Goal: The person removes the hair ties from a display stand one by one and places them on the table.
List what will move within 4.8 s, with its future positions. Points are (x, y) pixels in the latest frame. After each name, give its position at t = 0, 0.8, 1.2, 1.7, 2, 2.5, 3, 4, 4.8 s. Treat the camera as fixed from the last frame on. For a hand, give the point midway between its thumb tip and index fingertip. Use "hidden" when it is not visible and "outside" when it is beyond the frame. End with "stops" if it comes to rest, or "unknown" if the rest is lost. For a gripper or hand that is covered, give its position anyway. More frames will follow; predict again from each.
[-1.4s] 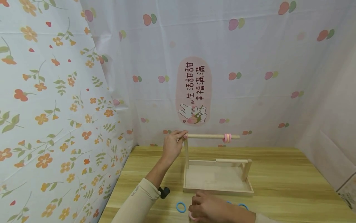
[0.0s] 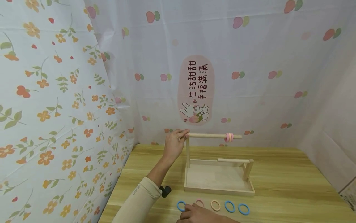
right hand: outside outside (196, 208) (208, 183) (214, 173) (220, 165) (229, 159) (243, 142) (233, 139)

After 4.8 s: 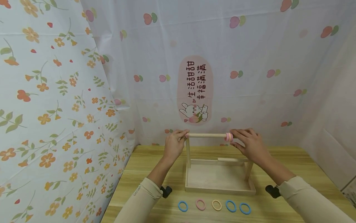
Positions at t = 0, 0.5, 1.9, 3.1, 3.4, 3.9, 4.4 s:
pink hair tie: (231, 137) (232, 137) (244, 137) (242, 145) (239, 149) (231, 159) (226, 166)
right hand: (233, 139) (232, 137) (246, 138) (243, 145) (240, 150) (231, 159) (225, 167)

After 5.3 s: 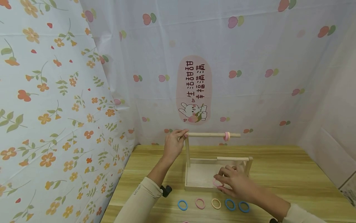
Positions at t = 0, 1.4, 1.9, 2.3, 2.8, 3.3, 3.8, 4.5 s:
pink hair tie: (217, 183) (205, 209) (203, 217) (199, 220) (199, 221) stops
right hand: (217, 185) (206, 213) (202, 221) outside outside outside (200, 220) (210, 191)

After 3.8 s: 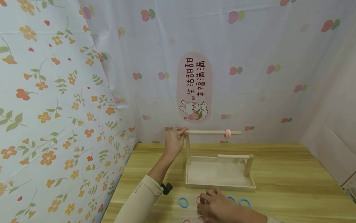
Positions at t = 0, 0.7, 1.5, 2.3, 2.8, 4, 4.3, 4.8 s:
right hand: (201, 217) (211, 189) (232, 153) (240, 137) (233, 135) (231, 133) stops

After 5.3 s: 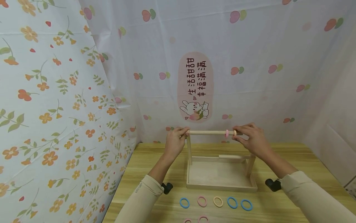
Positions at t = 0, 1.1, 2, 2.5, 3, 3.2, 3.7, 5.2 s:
pale yellow hair tie: (235, 133) (247, 135) (243, 147) (235, 153) (229, 163) (228, 167) (224, 176) (216, 207)
right hand: (235, 135) (249, 137) (243, 149) (235, 156) (227, 165) (226, 169) (221, 178) (214, 211)

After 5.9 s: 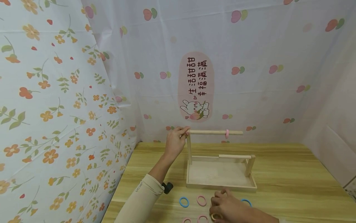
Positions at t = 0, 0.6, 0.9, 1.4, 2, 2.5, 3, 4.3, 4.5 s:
right hand: (212, 221) outside (212, 222) (210, 221) (219, 196) (228, 172) (236, 157) (244, 136) (239, 136)

